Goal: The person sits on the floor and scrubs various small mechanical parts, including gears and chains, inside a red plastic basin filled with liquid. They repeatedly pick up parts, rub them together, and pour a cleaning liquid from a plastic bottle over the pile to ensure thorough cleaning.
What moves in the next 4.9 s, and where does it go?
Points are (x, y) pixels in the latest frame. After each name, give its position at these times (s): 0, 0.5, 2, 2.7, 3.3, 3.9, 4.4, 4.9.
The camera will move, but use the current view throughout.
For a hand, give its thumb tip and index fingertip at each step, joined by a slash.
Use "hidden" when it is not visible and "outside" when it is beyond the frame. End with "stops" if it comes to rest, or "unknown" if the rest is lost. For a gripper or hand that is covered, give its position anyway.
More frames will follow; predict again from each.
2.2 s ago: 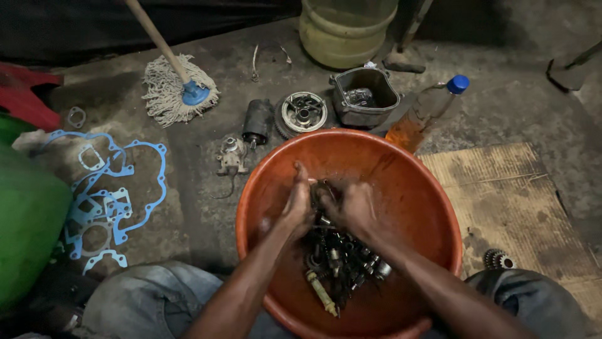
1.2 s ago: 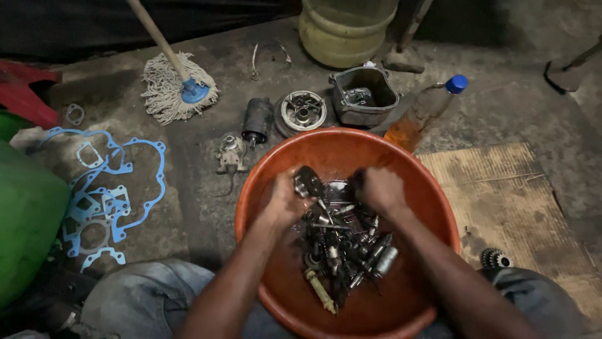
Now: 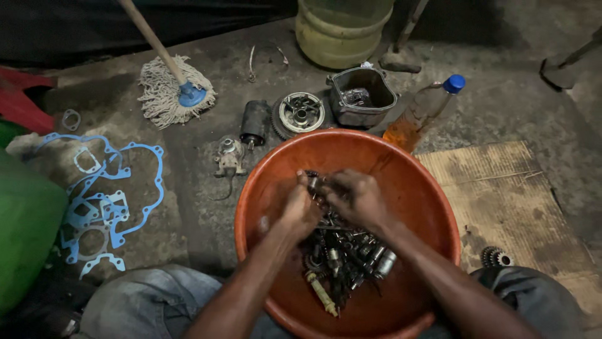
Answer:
dark scrubbing rag: (337, 193) (336, 197) (337, 193) (345, 198) (339, 199) (343, 197) (338, 200) (354, 193)
left hand: (299, 170)/(323, 177) (302, 170)/(323, 183) (319, 186)/(325, 179) (304, 178)/(316, 176) (300, 180)/(317, 179) (304, 184)/(324, 187) (306, 177)/(323, 180) (292, 165)/(314, 178)
right hand: (330, 191)/(325, 181) (327, 192)/(324, 179) (335, 198)/(328, 180) (336, 193)/(329, 183) (336, 196)/(329, 186) (336, 192)/(333, 184) (332, 199)/(327, 188) (364, 203)/(358, 197)

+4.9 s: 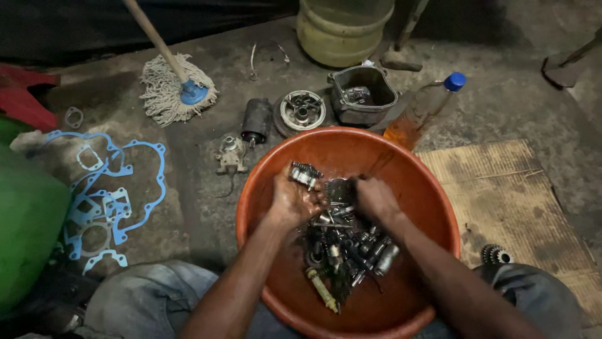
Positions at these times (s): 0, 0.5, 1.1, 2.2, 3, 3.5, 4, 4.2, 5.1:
small metal pump with black gear: (304, 175) (305, 177) (306, 183) (317, 188) (301, 190) (320, 180) (319, 186) (303, 188) (313, 189)
dark scrubbing rag: (352, 190) (340, 194) (327, 194) (350, 188) (339, 167) (347, 186) (345, 167) (332, 179) (347, 182)
left hand: (290, 162)/(312, 175) (298, 172)/(316, 176) (301, 177)/(310, 181) (313, 172)/(322, 178) (326, 189)/(330, 165) (327, 178)/(327, 169) (310, 162)/(330, 166) (316, 166)/(334, 166) (303, 169)/(322, 170)
right hand: (362, 200)/(356, 194) (333, 192)/(324, 178) (321, 205)/(313, 188) (347, 194)/(348, 188) (337, 175)/(328, 159) (350, 197)/(351, 191) (347, 181)/(333, 168) (341, 189)/(320, 173) (352, 196)/(356, 191)

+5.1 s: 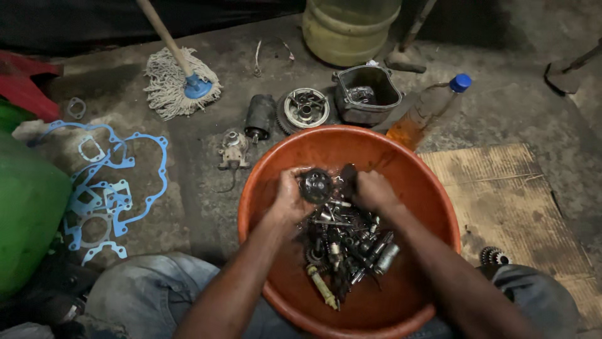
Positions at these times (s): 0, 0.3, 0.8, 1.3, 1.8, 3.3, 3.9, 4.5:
dark scrubbing rag: (348, 179) (325, 195) (331, 184) (326, 185) (334, 193) (337, 192) (353, 188) (339, 193)
left hand: (305, 165)/(325, 166) (305, 164)/(317, 167) (312, 166)/(323, 169) (306, 169)/(315, 171) (301, 165)/(308, 170) (311, 168)/(322, 174) (334, 197)/(310, 160) (334, 196)/(332, 176)
right hand: (353, 193)/(356, 189) (317, 193)/(316, 177) (321, 181)/(320, 170) (318, 181)/(320, 173) (324, 186)/(323, 177) (331, 192)/(329, 183) (355, 196)/(353, 194) (329, 187)/(329, 176)

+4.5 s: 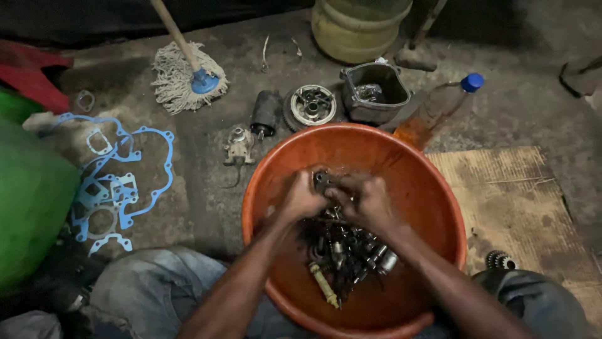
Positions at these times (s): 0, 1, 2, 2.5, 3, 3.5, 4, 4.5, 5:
dark scrubbing rag: (344, 193) (346, 187) (359, 189) (339, 180) (344, 177) (358, 172) (359, 170) (344, 166) (351, 161)
left hand: (339, 196)/(338, 175) (332, 185)/(331, 167) (346, 192)/(330, 166) (331, 183)/(333, 174) (335, 183)/(335, 161) (342, 199)/(333, 162) (336, 196)/(332, 172) (354, 196)/(353, 176) (351, 193)/(352, 178)
right hand: (334, 187)/(334, 176) (335, 184)/(334, 175) (364, 195)/(365, 189) (328, 183)/(329, 172) (336, 179)/(337, 170) (350, 168)/(353, 162) (356, 179)/(351, 165) (344, 173)/(332, 156) (350, 170)/(344, 149)

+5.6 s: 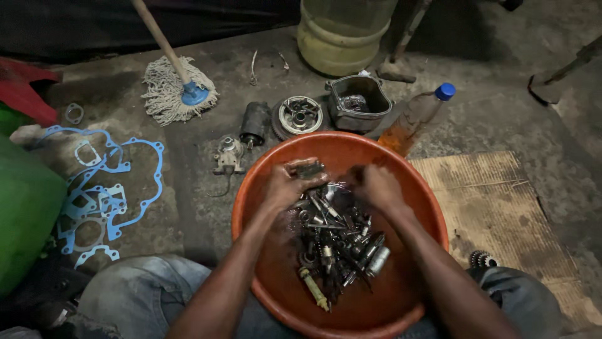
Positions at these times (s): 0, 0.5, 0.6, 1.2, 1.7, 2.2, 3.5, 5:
small metal pump with black gear: (309, 170) (316, 178) (317, 180) (320, 182) (319, 181) (319, 179) (315, 180) (312, 192)
dark scrubbing rag: (353, 182) (352, 208) stops
clear plastic bottle with blue cap: (413, 121) (419, 123) (419, 119) (401, 107) (418, 114) (422, 115) (411, 116) (407, 117)
left hand: (322, 181)/(316, 160) (319, 181)/(304, 179) (329, 186)/(304, 175) (331, 197)/(321, 169) (328, 194)/(323, 167) (328, 194)/(323, 164) (305, 177)/(309, 175) (300, 177)/(310, 176)
right hand: (354, 182)/(359, 178) (454, 121)/(423, 131) (454, 112)/(419, 122) (393, 136)/(423, 103) (386, 152)/(403, 120) (407, 136)/(412, 114) (384, 149)/(397, 127) (385, 151)/(392, 126)

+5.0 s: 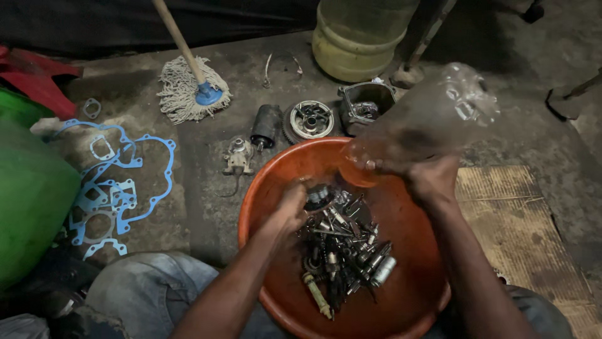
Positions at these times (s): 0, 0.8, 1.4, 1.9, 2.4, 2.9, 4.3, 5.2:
small metal pump with black gear: (318, 197) (321, 192) (320, 190) (322, 184) (318, 190) (318, 191) (319, 179) (311, 178)
clear plastic bottle with blue cap: (419, 125) (411, 126) (420, 125) (424, 120) (422, 121) (420, 123) (432, 124) (430, 119)
left hand: (308, 181)/(317, 181) (316, 183)/(320, 178) (313, 173)/(326, 176) (318, 185)/(324, 172) (325, 178)/(332, 175) (327, 175)/(331, 172) (301, 158)/(330, 179) (301, 171)/(321, 173)
right hand: (394, 158)/(402, 135) (371, 163)/(393, 133) (386, 154)/(402, 131) (387, 159)/(404, 134) (383, 160)/(398, 132) (385, 164)/(404, 137) (389, 156)/(412, 129) (386, 151)/(412, 122)

